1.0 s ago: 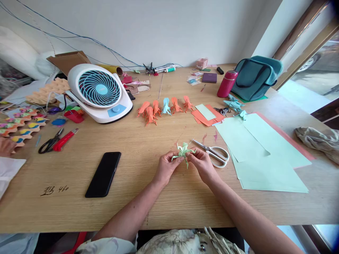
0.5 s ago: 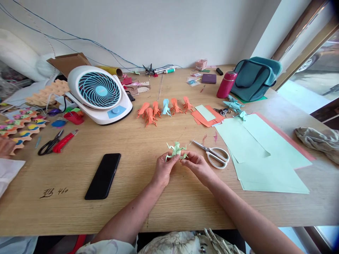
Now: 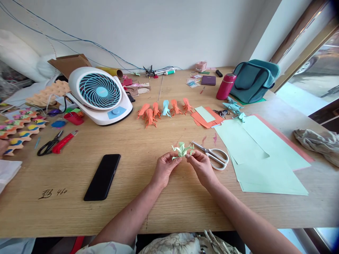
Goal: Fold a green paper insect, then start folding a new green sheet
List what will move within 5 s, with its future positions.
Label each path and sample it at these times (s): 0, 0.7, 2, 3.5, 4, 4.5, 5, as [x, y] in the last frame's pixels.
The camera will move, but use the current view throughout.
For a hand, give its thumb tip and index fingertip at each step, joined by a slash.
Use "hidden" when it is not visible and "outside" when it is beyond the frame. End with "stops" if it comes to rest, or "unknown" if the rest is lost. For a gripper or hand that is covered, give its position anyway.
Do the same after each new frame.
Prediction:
light green paper insect: [182, 150] [186, 149] [169, 129] stops
white-handled scissors: [213, 155] [213, 155] [213, 155] [214, 143] [204, 147] [205, 140] [206, 140]
left hand: [183, 159]/[181, 157] [183, 158]/[177, 152] [162, 138]/[162, 139] unknown
right hand: [185, 155]/[188, 158] [189, 153]/[191, 158] [186, 156]/[184, 154] [216, 151]/[214, 143] [209, 152]/[205, 149] [215, 141]/[213, 139] [227, 140]/[226, 138]

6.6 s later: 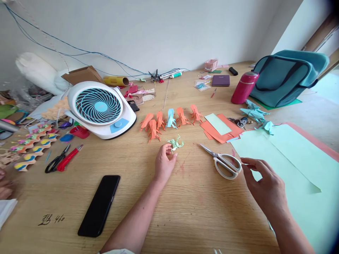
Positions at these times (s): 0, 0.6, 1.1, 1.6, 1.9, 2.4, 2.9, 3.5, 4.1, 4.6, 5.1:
light green paper insect: [175, 144] [175, 143] [175, 144] [177, 145] [177, 144] [177, 145] [177, 141] [212, 160] [220, 160] [215, 162] [216, 164]
left hand: [175, 154]/[172, 146] [173, 154]/[172, 148] [173, 153]/[173, 148] [172, 153]/[171, 147] [173, 150]/[170, 148] [171, 150]/[172, 153] [172, 148]/[172, 152] [201, 167]/[199, 172] [205, 171]/[206, 166] [198, 168]/[201, 170] [198, 169]/[201, 170]

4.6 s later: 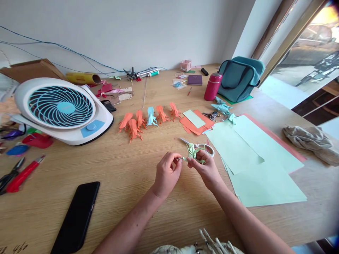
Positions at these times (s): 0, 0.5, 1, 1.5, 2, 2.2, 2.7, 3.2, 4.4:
light green paper insect: [192, 152] [193, 153] [193, 154] [195, 155] stops

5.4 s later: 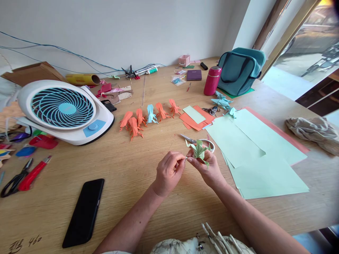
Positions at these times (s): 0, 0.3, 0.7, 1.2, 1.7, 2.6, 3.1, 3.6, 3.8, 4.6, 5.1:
left hand: [183, 159]/[186, 160] [182, 160]/[187, 160] [182, 160]/[186, 161] [186, 156]/[184, 157] [186, 159]/[183, 160] [186, 160]/[183, 158] [185, 161]/[186, 162] [184, 161]/[186, 163] [185, 160]/[187, 163] [186, 160]/[186, 158] [191, 164]/[189, 164]

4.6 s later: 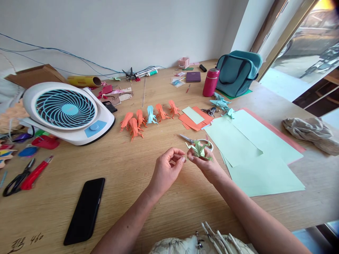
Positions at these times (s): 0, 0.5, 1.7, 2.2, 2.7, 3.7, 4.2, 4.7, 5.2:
light green paper insect: [199, 150] [202, 149] [195, 150] [193, 150] [190, 148] [176, 148] [180, 153] [181, 168] [181, 168]
left hand: [185, 159]/[185, 157] [190, 163]/[188, 163] [184, 157]/[182, 166] [181, 154]/[182, 162] [182, 156]/[180, 163] [177, 150]/[176, 153] [175, 153]/[177, 153] [171, 157]/[179, 156] [171, 161]/[178, 157]
right hand: [189, 156]/[192, 157] [190, 155]/[192, 156] [187, 157]/[186, 152] [188, 154]/[186, 156] [187, 154]/[182, 153] [181, 162]/[180, 157] [192, 148]/[191, 146] [191, 149]/[190, 147] [192, 156]/[189, 156]

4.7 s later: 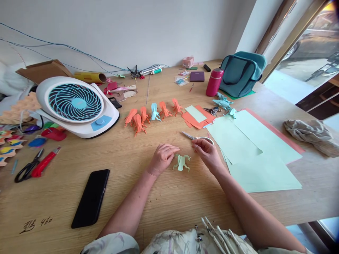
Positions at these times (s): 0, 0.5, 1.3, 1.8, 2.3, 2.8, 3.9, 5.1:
left hand: [173, 152]/[180, 152] [173, 157]/[179, 153] [170, 156]/[176, 154] [169, 154]/[174, 154] [170, 156]/[174, 156] [175, 161]/[180, 159] [176, 158]/[181, 158] [180, 158]/[179, 158]
right hand: [193, 145]/[192, 143] [193, 152]/[190, 152] [193, 153]/[186, 152] [195, 150]/[191, 150] [192, 155]/[189, 157] [190, 157]/[186, 158] [187, 156]/[185, 157] [188, 153]/[184, 157]

